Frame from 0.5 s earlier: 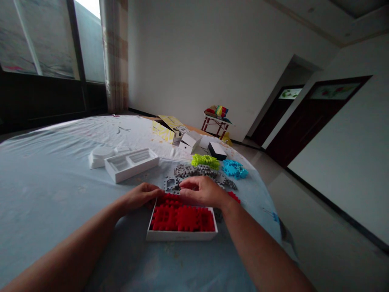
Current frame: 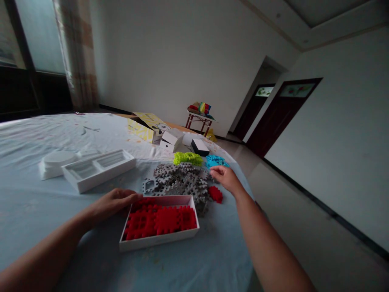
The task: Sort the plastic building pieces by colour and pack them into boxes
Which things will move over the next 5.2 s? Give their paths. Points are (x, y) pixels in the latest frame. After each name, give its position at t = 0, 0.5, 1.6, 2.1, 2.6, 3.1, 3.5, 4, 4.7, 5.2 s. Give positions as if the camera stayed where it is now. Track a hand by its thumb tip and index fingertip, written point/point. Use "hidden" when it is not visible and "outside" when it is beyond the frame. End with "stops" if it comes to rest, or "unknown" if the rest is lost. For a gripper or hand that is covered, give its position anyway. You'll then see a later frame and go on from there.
red building piece: (215, 193) (215, 191) (188, 185) (166, 201) stops
red building piece: (218, 198) (218, 198) (218, 198) (218, 198) (218, 198) (220, 189) (199, 188) (185, 198) (182, 203) (182, 203)
right hand: (209, 173)/(208, 171) (215, 197)/(213, 187) (194, 187)/(189, 177) (179, 197)/(173, 188) (217, 189)/(216, 182) (222, 189)/(218, 189) (207, 185)/(201, 183) (191, 190)/(187, 188) (185, 204)/(181, 203) (187, 198)/(182, 198)

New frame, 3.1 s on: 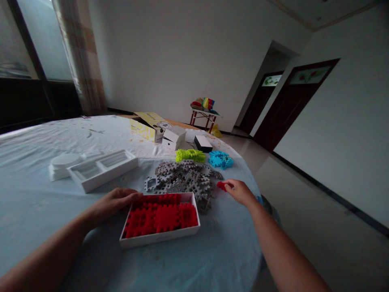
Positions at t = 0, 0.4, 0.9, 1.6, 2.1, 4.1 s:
red building piece: (223, 186) (199, 185) (185, 196) (183, 201) stops
right hand: (225, 186)/(221, 185) (206, 182)/(201, 180) (191, 188)/(187, 185) (185, 201)/(181, 201) (187, 196)/(183, 195) (201, 184)/(198, 180)

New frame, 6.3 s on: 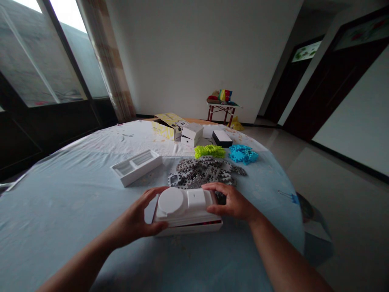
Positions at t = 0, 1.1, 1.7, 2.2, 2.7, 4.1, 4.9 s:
white moulded plastic insert: (184, 205) (163, 177) (157, 174) (167, 182) (184, 206) stops
left hand: (164, 223)/(168, 189) (146, 199)/(144, 173) (140, 196)/(136, 172) (145, 205)/(144, 177) (164, 223)/(166, 190) stops
right hand: (209, 211)/(203, 188) (193, 226)/(187, 204) (169, 191)/(174, 197) (196, 178)/(195, 178) (209, 195)/(208, 184) (209, 207)/(205, 190) (208, 208)/(205, 192)

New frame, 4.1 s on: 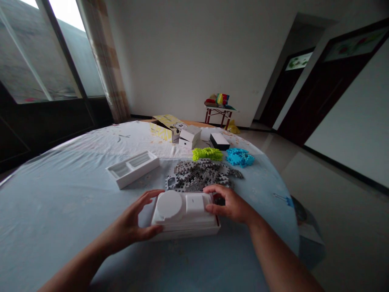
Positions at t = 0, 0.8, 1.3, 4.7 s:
shallow white box: (187, 230) (187, 230) (187, 230) (233, 144)
white moulded plastic insert: (184, 210) (184, 212) (182, 213) (234, 138)
left hand: (159, 225)/(164, 193) (161, 227)/(165, 194) (142, 201)/(149, 183) (152, 206)/(155, 194)
right hand: (207, 210)/(203, 192) (206, 211)/(203, 195) (214, 236)/(208, 181) (235, 143)/(237, 143)

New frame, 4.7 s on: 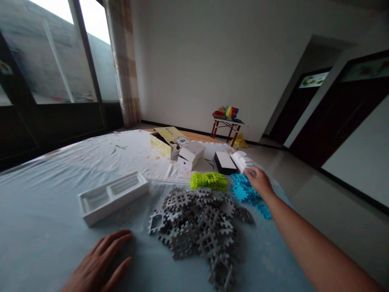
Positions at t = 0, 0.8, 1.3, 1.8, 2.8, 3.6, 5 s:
yellow and white shoebox: (168, 142) (168, 142) (168, 142) (168, 142) (168, 142) (168, 142) (141, 204)
left hand: (125, 261)/(133, 240) (123, 256)/(129, 235) (98, 222)/(98, 203) (103, 210)/(104, 207) (114, 209)/(119, 202) (115, 214)/(121, 206) (80, 210)/(100, 208)
right hand: (245, 171)/(247, 170) (235, 216)/(232, 210) (239, 216)/(235, 211) (240, 217)/(235, 211) (194, 173)/(191, 170) (167, 149)/(166, 150) (174, 213)/(168, 212)

